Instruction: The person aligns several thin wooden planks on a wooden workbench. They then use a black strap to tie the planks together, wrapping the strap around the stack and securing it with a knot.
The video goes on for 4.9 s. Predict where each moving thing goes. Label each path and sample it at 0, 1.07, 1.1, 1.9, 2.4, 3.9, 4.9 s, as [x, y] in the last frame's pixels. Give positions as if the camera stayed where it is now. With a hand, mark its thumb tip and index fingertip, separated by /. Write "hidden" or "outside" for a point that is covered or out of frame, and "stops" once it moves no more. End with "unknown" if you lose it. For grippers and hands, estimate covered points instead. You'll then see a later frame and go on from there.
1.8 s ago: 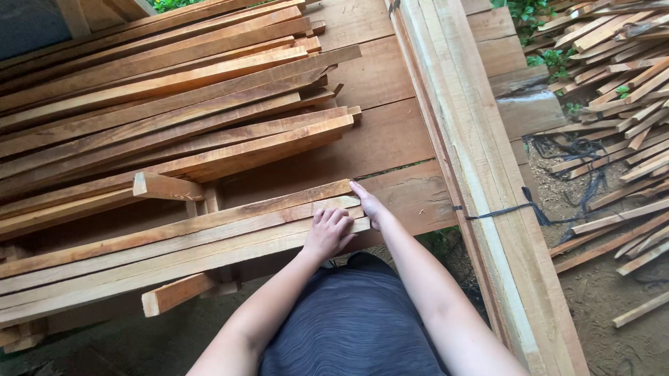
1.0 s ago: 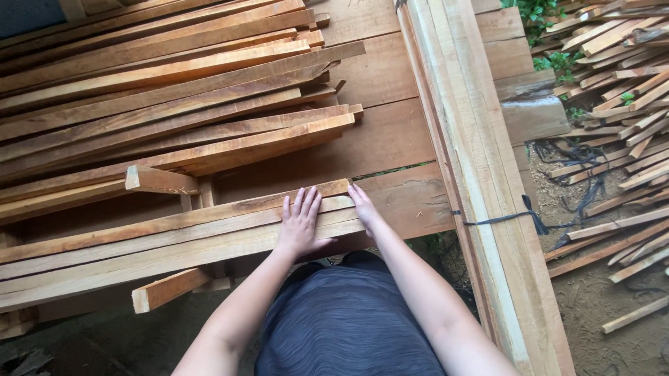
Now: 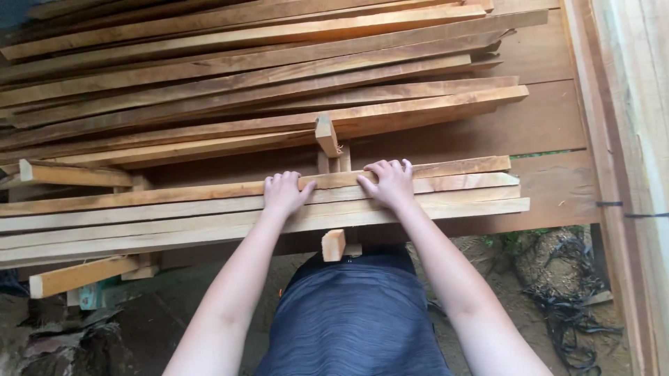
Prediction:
bundle of thin wooden planks: [219, 216] [192, 224] [193, 225] [159, 228] [156, 223] [166, 222] [144, 203]
left hand: [313, 183]/[298, 177] [195, 192]/[194, 193] [193, 193]/[193, 194] [180, 254]/[179, 213] [184, 252]/[178, 216] [137, 226]/[164, 224] [100, 216]/[140, 224]
right hand: [361, 178]/[366, 171] [228, 189]/[247, 177] [221, 192]/[240, 181] [186, 204]/[233, 196] [155, 214]/[203, 203] [295, 222]/[291, 214] [158, 199]/[208, 185]

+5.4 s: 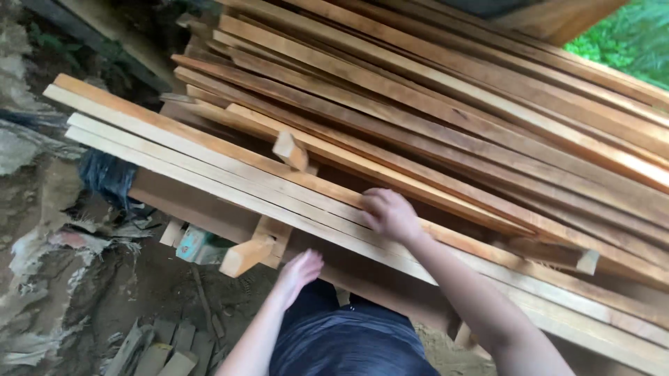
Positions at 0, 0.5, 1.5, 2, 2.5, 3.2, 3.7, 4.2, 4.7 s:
bundle of thin wooden planks: [337, 217] [307, 204] [278, 190] [277, 196] [267, 189] stops
left hand: [311, 250]/[315, 253] [186, 182]/[215, 192] [185, 174]/[205, 180] [188, 181]/[206, 187] [191, 178]/[210, 182] [186, 179]/[205, 183] [180, 175]/[201, 177] [139, 167]/[173, 175] [138, 147]/[156, 159]
right hand: [360, 215]/[360, 201] [236, 149]/[256, 147] [201, 161]/[237, 160] [202, 158]/[236, 155] [183, 155]/[216, 136] [188, 145]/[215, 149] [186, 145]/[215, 149] [192, 145]/[219, 149] [202, 147]/[226, 151]

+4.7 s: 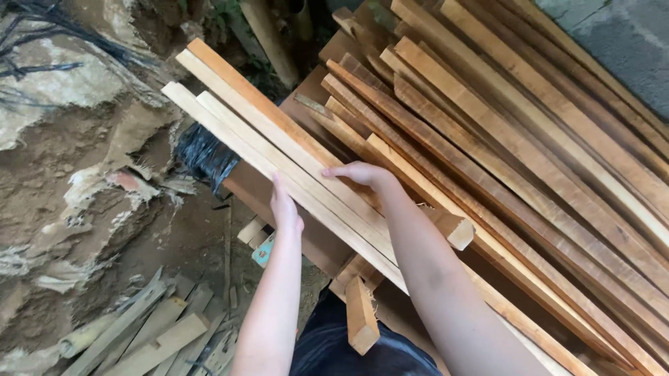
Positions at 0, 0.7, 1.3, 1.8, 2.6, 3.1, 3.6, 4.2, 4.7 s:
bundle of thin wooden planks: [391, 251] [390, 252] [388, 245] [390, 248] [385, 240] [378, 239] [382, 245] [381, 231] [443, 304]
left hand: [277, 167]/[278, 173] [268, 170]/[274, 173] [289, 176]/[285, 183] [310, 179]/[293, 192] [313, 181]/[298, 188] [301, 181]/[294, 192] [303, 186]/[299, 194] [313, 183]/[272, 182] [432, 306]/[433, 280]
right hand: [326, 174]/[338, 176] [328, 174]/[337, 178] [356, 167]/[373, 188] [351, 181]/[363, 199] [321, 149]/[338, 168] [327, 162]/[338, 174] [315, 156]/[328, 169] [329, 166]/[338, 153] [451, 311]/[479, 286]

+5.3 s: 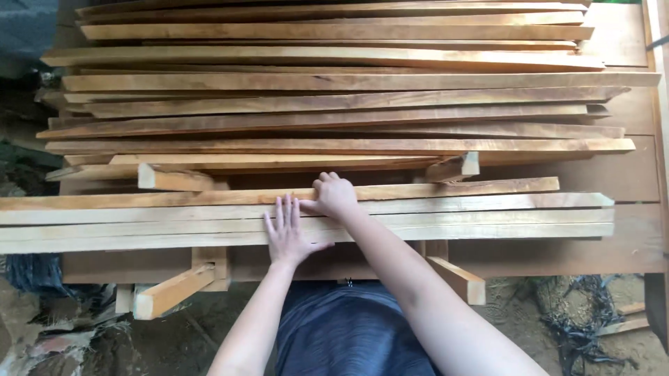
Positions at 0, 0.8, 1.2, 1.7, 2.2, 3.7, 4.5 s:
bundle of thin wooden planks: [314, 216] [321, 216] [323, 214] [323, 212] [326, 212] [253, 218] [182, 232]
left hand: [330, 247]/[297, 199] [331, 245]/[297, 197] [330, 244]/[299, 198] [329, 243]/[301, 199] [336, 193]/[316, 193] [205, 301]/[208, 296] [83, 247]/[125, 242]
right hand: [308, 203]/[319, 191] [310, 202]/[325, 188] [332, 201]/[344, 188] [353, 199]/[365, 186] [353, 191]/[369, 192] [174, 234]/[172, 221] [121, 213]/[156, 211]

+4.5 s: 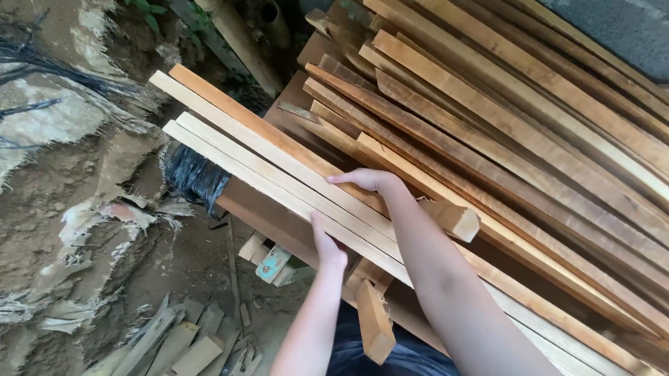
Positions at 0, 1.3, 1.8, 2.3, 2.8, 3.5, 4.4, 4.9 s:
bundle of thin wooden planks: [402, 253] [585, 364] [545, 334] [531, 316] [523, 318] [482, 295] [463, 279] [461, 281]
left hand: [309, 204]/[321, 209] [553, 364]/[559, 342] [618, 372]/[596, 326] [616, 369]/[590, 321] [502, 349]/[538, 315] [449, 317]/[494, 290] [498, 313]/[504, 277] [493, 313]/[506, 282]
right hand: [333, 178]/[343, 185] outside outside/[574, 372] [608, 372]/[575, 348] outside [516, 364]/[556, 322] [543, 333]/[583, 318] [548, 298]/[542, 313]

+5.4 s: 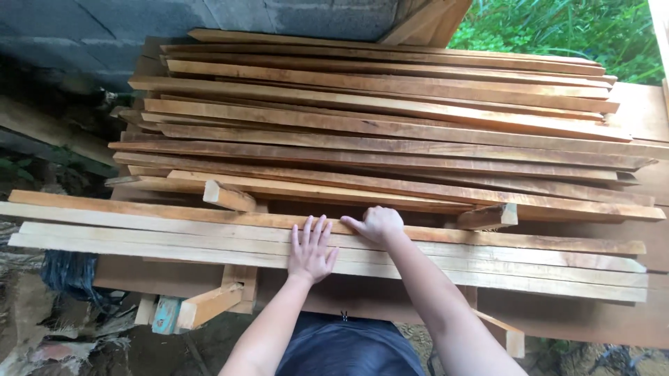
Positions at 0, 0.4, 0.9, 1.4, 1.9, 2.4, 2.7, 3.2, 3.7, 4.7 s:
bundle of thin wooden planks: [337, 249] [319, 219] [319, 219] [319, 219] [319, 219] [319, 219] [319, 219] [319, 219] [319, 219] [295, 239]
black strap: hidden hidden hidden hidden hidden hidden hidden [121, 253] [162, 201] [226, 222]
left hand: [336, 250]/[330, 224] [325, 235]/[317, 218] [216, 271]/[198, 237] [212, 270]/[205, 236] [216, 264]/[197, 234] [135, 272]/[115, 260] [112, 285]/[107, 264] [106, 287]/[114, 261] [109, 282]/[105, 262] [134, 264]/[168, 249]
right hand: [344, 220]/[369, 231] [315, 233]/[316, 222] [235, 275]/[244, 221] [246, 268]/[254, 219] [238, 261]/[246, 217] [139, 271]/[153, 251] [105, 258]/[137, 253] [120, 256]/[130, 258] [144, 202]/[161, 200] [165, 202]/[204, 204]

